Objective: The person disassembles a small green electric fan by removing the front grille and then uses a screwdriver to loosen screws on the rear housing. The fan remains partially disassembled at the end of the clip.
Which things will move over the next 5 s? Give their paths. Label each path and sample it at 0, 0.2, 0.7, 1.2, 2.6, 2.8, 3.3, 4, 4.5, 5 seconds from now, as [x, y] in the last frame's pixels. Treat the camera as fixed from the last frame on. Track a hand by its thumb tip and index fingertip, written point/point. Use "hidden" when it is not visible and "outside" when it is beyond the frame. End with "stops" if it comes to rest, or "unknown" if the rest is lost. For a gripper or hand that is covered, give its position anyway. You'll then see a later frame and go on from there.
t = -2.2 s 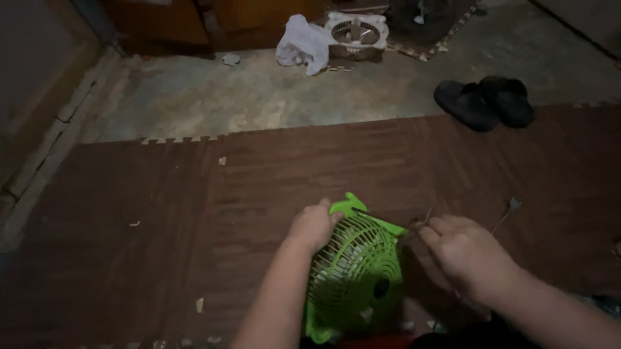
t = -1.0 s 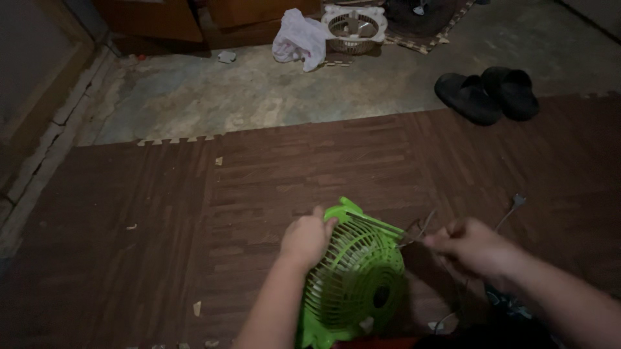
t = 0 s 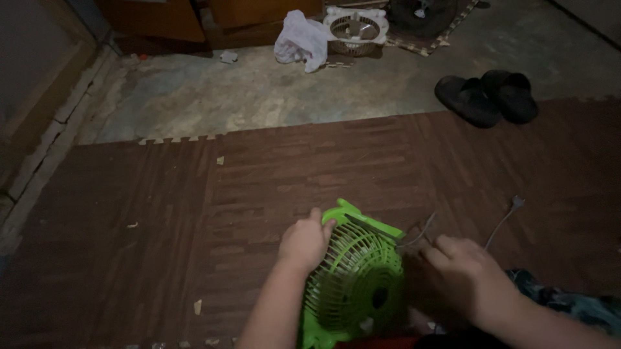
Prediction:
green frog-shaped electric fan: [349, 278] [354, 281] [353, 280] [354, 282] [355, 283] [353, 281] [357, 284] [359, 282] [356, 280] [353, 246]
long screwdriver with red handle: [406, 245] [411, 241] [409, 240] [410, 244] [407, 249] [413, 242] [413, 241] [416, 239] [407, 258] [532, 259]
left hand: [333, 221]/[318, 221] [337, 223]/[322, 216] [337, 222]/[322, 219] [339, 223]/[324, 221] [336, 225]/[321, 225] [337, 224]/[323, 223] [338, 227]/[321, 227] [341, 227]/[326, 225] [340, 226]/[324, 227] [362, 271]/[371, 256]
right hand: [437, 271]/[426, 249] [441, 274]/[438, 259] [441, 266]/[440, 244] [440, 277]/[427, 249] [437, 253]/[435, 248] [438, 266]/[430, 243] [438, 241]/[444, 259] [451, 266]/[438, 240] [428, 262]/[434, 281] [549, 273]/[547, 285]

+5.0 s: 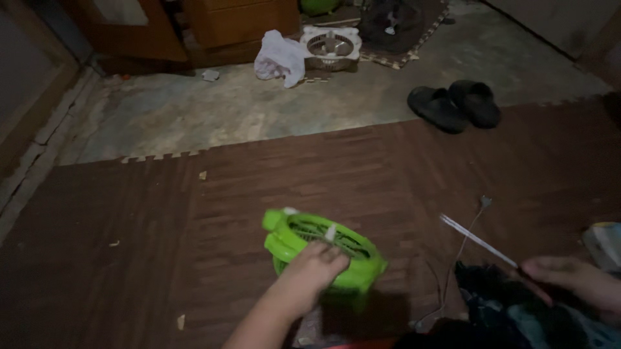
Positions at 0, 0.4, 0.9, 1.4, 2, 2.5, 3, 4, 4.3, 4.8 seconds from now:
green frog-shaped electric fan: [325, 252] [314, 260] [310, 264] [313, 264] [325, 244] [293, 283] [280, 271] [283, 278] [286, 275] [309, 263]
long screwdriver with red handle: [499, 255] [441, 242] [438, 257] stops
left hand: [334, 275]/[342, 260] [297, 301]/[306, 280] [271, 273]/[255, 255] [271, 262]/[247, 240] [244, 247]/[267, 244] [249, 307]/[236, 282] [235, 299]/[220, 281] [232, 305]/[223, 283] [239, 301]/[219, 283] [253, 287]/[256, 286]
right hand: [515, 267]/[515, 279] [462, 252]/[466, 259] [361, 230]/[352, 221] [355, 232]/[352, 230] [378, 248]/[369, 238] [368, 274]/[359, 269] [382, 266]/[377, 268] [363, 297]/[366, 287] [361, 294]/[363, 288] [339, 304]/[339, 296]

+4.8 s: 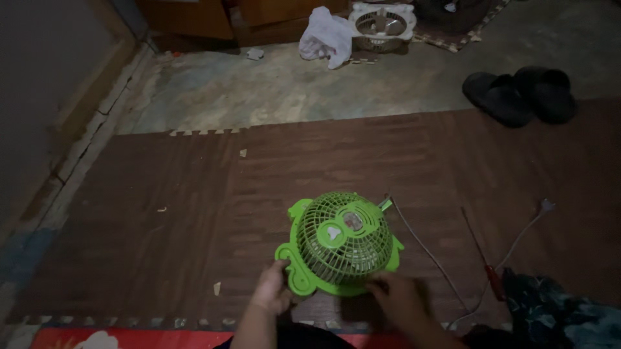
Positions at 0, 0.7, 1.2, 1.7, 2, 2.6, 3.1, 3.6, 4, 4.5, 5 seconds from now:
long screwdriver with red handle: [483, 258] [483, 258] [483, 258] [483, 258] [483, 258] [483, 258] [471, 257] [482, 285] [406, 296] [397, 295] [395, 292]
left hand: [287, 259]/[288, 258] [293, 265]/[297, 265] [294, 264]/[283, 268] [294, 261]/[288, 261] [293, 261]/[289, 261] [293, 259]/[288, 258] [302, 255]/[273, 253] [304, 250]/[280, 237] [302, 251]/[277, 233] stops
right hand: [369, 288]/[369, 280] [357, 293]/[358, 289] [359, 306]/[355, 295] [358, 314]/[351, 284] [361, 321]/[352, 285] [379, 296]/[375, 275] [479, 271]/[485, 274] [505, 300]/[499, 292] [418, 310]/[415, 291] [409, 306]/[403, 290] [410, 305]/[402, 291]

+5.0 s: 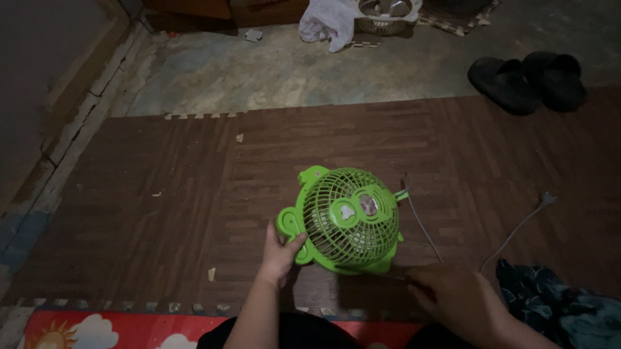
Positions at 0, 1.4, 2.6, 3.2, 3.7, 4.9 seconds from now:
long screwdriver with red handle: [398, 278] [385, 258] [386, 254] [387, 257] [386, 254] [389, 237]
left hand: [304, 235]/[277, 216] [308, 229]/[277, 212] [309, 227]/[282, 209] [309, 227]/[278, 210] [310, 225]/[277, 209] [317, 230]/[318, 218]
right hand: [413, 291]/[405, 278] [397, 260]/[404, 243] [413, 252]/[426, 239] [411, 257]/[414, 242] [426, 265]/[411, 247] [409, 235]/[419, 231]

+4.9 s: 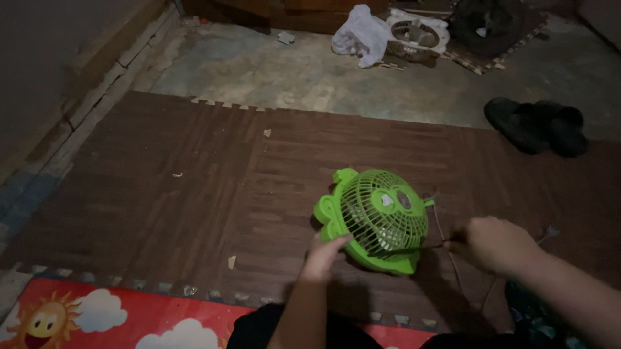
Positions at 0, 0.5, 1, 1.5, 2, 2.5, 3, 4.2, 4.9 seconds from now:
long screwdriver with red handle: [431, 247] [418, 235] [423, 272] [429, 253] [429, 254] [427, 253] [431, 253] [428, 256] [426, 257]
left hand: [351, 236]/[348, 225] [362, 252]/[357, 237] [361, 256]/[353, 240] [366, 248]/[360, 237] [366, 246]/[359, 233] [366, 248]/[358, 233] [366, 248]/[357, 234] [360, 235]/[355, 227] [331, 208]/[358, 207]
right hand: [449, 248]/[455, 247] [450, 239]/[429, 221] [446, 272]/[455, 263] [471, 269]/[442, 242] [459, 262]/[451, 246] [472, 256]/[456, 241] [449, 253]/[455, 251] [479, 275]/[457, 256] [471, 275]/[452, 251]

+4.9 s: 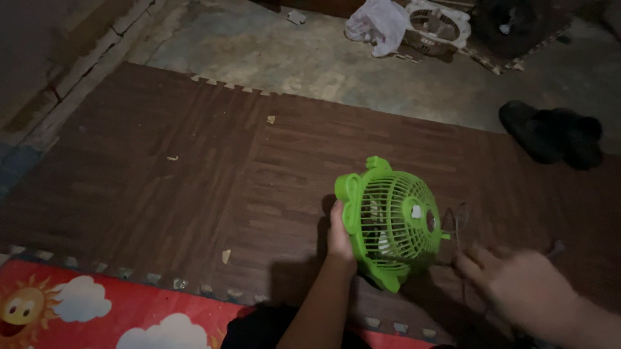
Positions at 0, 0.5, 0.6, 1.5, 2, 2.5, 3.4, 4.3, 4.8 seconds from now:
green frog-shaped electric fan: [390, 223] [395, 225] [399, 223] [394, 225] [400, 228] [397, 226] [398, 227] [423, 227] [429, 224]
long screwdriver with red handle: [437, 264] [442, 286] [446, 278] [452, 266] [452, 259] [452, 254] [455, 253] [484, 269] [461, 192]
left hand: [337, 204]/[365, 204] [344, 201]/[371, 200] [346, 199]/[374, 199] [352, 201]/[376, 204] [355, 203]/[378, 213] [355, 200]/[377, 204] [358, 199]/[380, 207] [411, 240]/[402, 217] [414, 238]/[409, 220]
right hand: [486, 287]/[465, 260] [467, 287]/[474, 286] [481, 291]/[486, 278] [495, 279]/[493, 264] [489, 268]/[490, 261] [516, 277]/[493, 253] [517, 278]/[493, 252] [510, 290]/[526, 288] [432, 247]/[470, 207]

